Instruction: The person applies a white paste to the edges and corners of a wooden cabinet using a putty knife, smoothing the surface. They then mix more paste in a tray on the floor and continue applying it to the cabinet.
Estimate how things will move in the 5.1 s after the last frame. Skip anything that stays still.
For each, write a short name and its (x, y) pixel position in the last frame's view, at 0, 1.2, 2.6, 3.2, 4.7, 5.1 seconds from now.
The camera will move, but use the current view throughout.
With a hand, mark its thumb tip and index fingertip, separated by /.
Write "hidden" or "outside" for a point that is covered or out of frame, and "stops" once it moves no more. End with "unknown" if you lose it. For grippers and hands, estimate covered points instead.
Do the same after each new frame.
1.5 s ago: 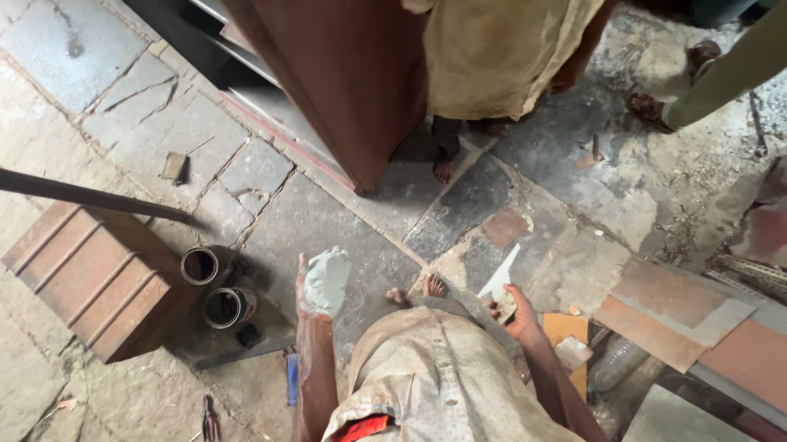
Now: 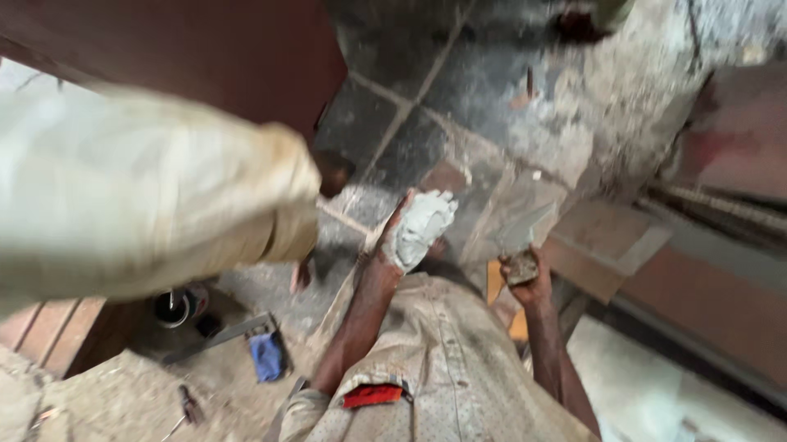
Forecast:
wide putty knife: (524, 241) (514, 203) (502, 193) (477, 166) (477, 177) (479, 175)
lump of white paste: (421, 226) (396, 229) (387, 230) (394, 238) (398, 239) (402, 238)
left hand: (406, 190)/(436, 189) (368, 201)/(395, 191) (358, 207)/(383, 195) (364, 213)/(392, 200) (366, 218)/(395, 211) (369, 215)/(396, 209)
right hand: (534, 241)/(524, 240) (527, 195)/(515, 201) (516, 180)/(508, 188) (488, 165)/(477, 161) (489, 177)/(479, 173) (491, 176)/(481, 172)

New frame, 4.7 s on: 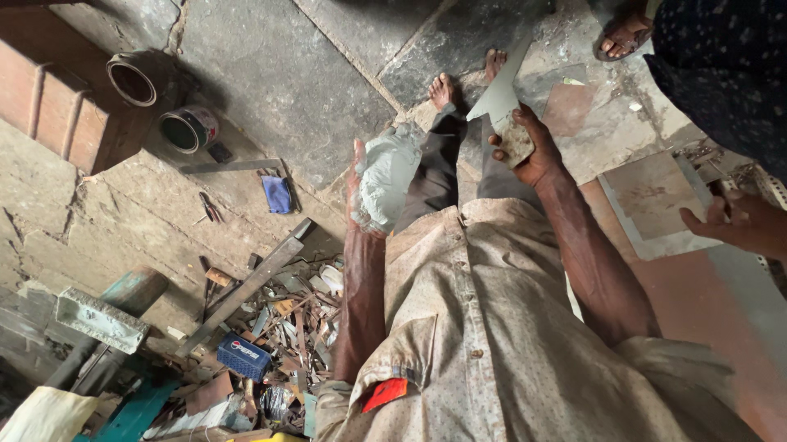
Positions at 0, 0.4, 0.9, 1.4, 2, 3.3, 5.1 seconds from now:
wide putty knife: (504, 108) (507, 105) (505, 106) (505, 100) (513, 106) (476, 84) (148, 155)
lump of white paste: (389, 177) (392, 179) (393, 180) (401, 179) (408, 191) (369, 200) (387, 228)
left hand: (355, 143)/(391, 140) (358, 142)/(393, 141) (359, 146)/(393, 146) (365, 147)/(399, 148) (374, 158)/(412, 153) (328, 182)/(350, 164) (349, 232)/(366, 217)
right hand: (518, 114)/(509, 102) (521, 112)/(512, 101) (519, 114)/(511, 103) (519, 103)/(509, 92) (528, 112)/(518, 100) (495, 74)/(485, 81) (174, 138)/(162, 137)

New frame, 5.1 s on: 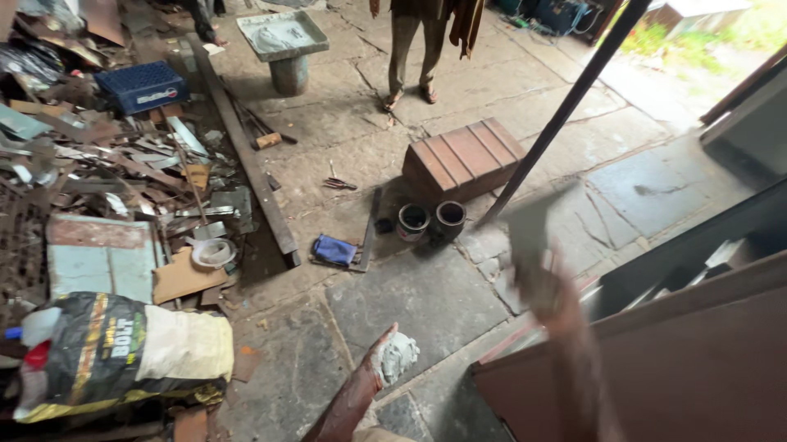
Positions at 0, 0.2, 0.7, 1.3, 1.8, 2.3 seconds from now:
wide putty knife: (536, 246) (530, 31) (519, 148) (492, 302) (477, 301) outside
lump of white paste: (397, 357) (380, 346) (389, 291) (459, 264) (493, 234) (461, 255)
left hand: (393, 323)/(408, 339) (371, 313)/(389, 324) (381, 261)/(399, 271) (466, 236)/(479, 251) (485, 239)/(488, 264) (461, 223)/(478, 244)
right hand: (559, 266)/(536, 251) (588, 61)/(532, 56) (535, 190)/(499, 171) (499, 318)/(497, 299) (498, 319)/(482, 308) outside

